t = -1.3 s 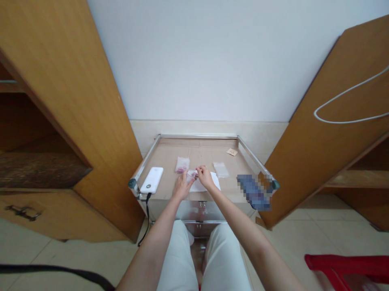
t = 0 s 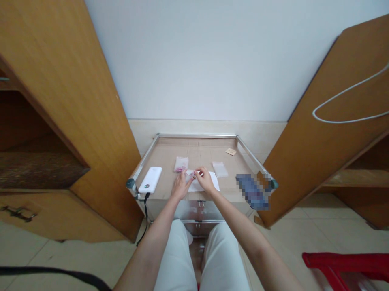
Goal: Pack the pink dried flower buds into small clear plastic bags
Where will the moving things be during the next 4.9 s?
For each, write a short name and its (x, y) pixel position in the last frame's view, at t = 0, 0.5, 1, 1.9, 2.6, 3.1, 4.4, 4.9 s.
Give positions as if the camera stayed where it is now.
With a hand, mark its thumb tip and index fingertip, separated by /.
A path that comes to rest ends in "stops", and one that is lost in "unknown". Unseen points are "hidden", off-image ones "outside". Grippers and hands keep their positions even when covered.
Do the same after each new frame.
small clear plastic bag: (188, 176) (190, 174) (193, 179) (193, 184) (193, 189) (193, 190) (194, 182) (193, 180)
left hand: (191, 178)/(187, 169) (194, 174)/(187, 165) (191, 170)/(192, 171) (191, 174)/(190, 176) (194, 179)/(194, 179) (196, 179)/(195, 180) (191, 176)/(189, 171) (192, 178)/(192, 176)
right hand: (195, 171)/(194, 173) (195, 170)/(193, 174) (200, 170)/(198, 173) (200, 176)/(199, 179) (195, 179)/(194, 181) (195, 180)/(194, 182) (199, 175)/(198, 177) (200, 174)/(198, 175)

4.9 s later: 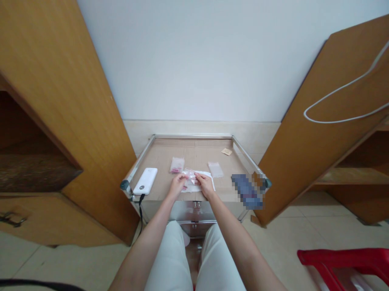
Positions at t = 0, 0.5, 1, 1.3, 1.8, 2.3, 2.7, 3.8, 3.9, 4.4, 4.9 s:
small clear plastic bag: (188, 180) (189, 180) (191, 177) (191, 176) (180, 159) (179, 162) stops
small clear plastic bag: hidden hidden hidden hidden hidden hidden (214, 167) (204, 166) (196, 167) (187, 176) (187, 178)
left hand: (187, 179)/(187, 176) (188, 178)/(189, 169) (193, 184)/(186, 167) (191, 182)/(191, 173) (183, 161)/(179, 154) (184, 162)/(178, 159) (182, 169)/(184, 166) (183, 172)/(182, 169) (185, 170)/(183, 167) (183, 174)/(184, 174) (188, 174)/(187, 179)
right hand: (195, 175)/(193, 175) (195, 175)/(193, 175) (196, 174)/(194, 174) (198, 173)/(195, 173) (198, 173)/(195, 172) (198, 173)/(195, 173) (211, 167)/(213, 164) (203, 171)/(202, 172) (196, 175)/(195, 176) (190, 178)/(189, 174) (190, 175)/(190, 181)

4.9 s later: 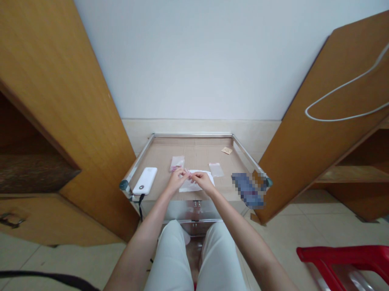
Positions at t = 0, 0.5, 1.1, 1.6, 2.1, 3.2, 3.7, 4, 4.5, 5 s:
left hand: (188, 173)/(187, 178) (187, 175)/(187, 179) (185, 176)/(185, 179) (185, 177)/(187, 180) (188, 185)/(188, 173) (186, 180)/(182, 173) stops
right hand: (190, 175)/(190, 180) (189, 176)/(189, 180) (191, 175)/(192, 178) (188, 181)/(184, 180) (189, 180)/(186, 177) (193, 172)/(192, 173) (189, 170)/(187, 173) (193, 177)/(190, 178) (190, 170)/(190, 170) (188, 177)/(189, 179)

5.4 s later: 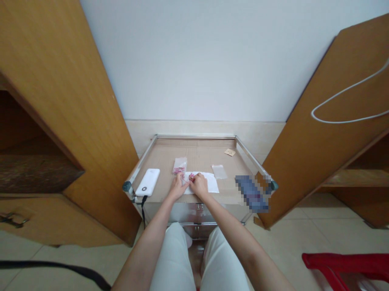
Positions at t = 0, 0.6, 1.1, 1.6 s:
right hand: (191, 180)/(192, 181) (192, 173)/(190, 173) (191, 180)/(190, 180) (193, 173)/(192, 175)

